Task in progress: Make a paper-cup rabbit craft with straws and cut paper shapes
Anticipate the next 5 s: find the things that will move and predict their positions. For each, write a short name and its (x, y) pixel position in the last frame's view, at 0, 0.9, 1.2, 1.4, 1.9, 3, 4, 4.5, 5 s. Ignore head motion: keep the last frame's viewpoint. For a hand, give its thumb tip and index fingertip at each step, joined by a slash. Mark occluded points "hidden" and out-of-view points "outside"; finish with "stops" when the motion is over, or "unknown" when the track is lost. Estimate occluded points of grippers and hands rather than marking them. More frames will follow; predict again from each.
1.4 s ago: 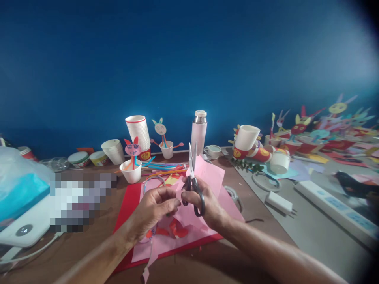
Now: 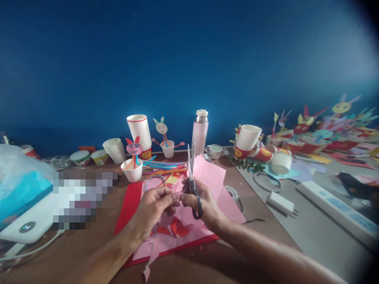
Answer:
black-handled scissors: (192, 180) (192, 180) (193, 180) (194, 180) (192, 181) (179, 193) (177, 198) stops
small pink paper piece: (178, 194) (178, 194) (179, 195) (179, 194) (179, 194) (166, 186) (168, 189) stops
left hand: (179, 194)/(179, 200) (180, 194)/(180, 201) (177, 194)/(180, 200) (181, 196)/(180, 200) (180, 194)/(179, 199) (163, 182)/(165, 184) (166, 187)/(168, 187) stops
right hand: (182, 197)/(185, 185) (182, 196)/(186, 185) (183, 194)/(187, 183) (183, 194)/(187, 184) (182, 196)/(186, 185) (175, 208)/(174, 201) (172, 214)/(173, 204) stops

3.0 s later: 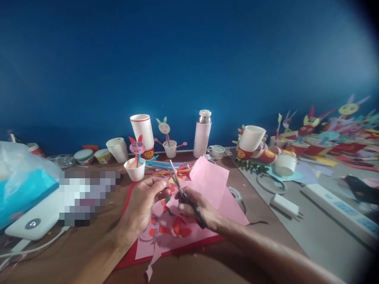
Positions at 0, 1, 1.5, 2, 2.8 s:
right hand: (178, 208)/(177, 201) (176, 214)/(176, 204) (176, 214)/(176, 205) (176, 215)/(177, 207) (177, 217)/(179, 209)

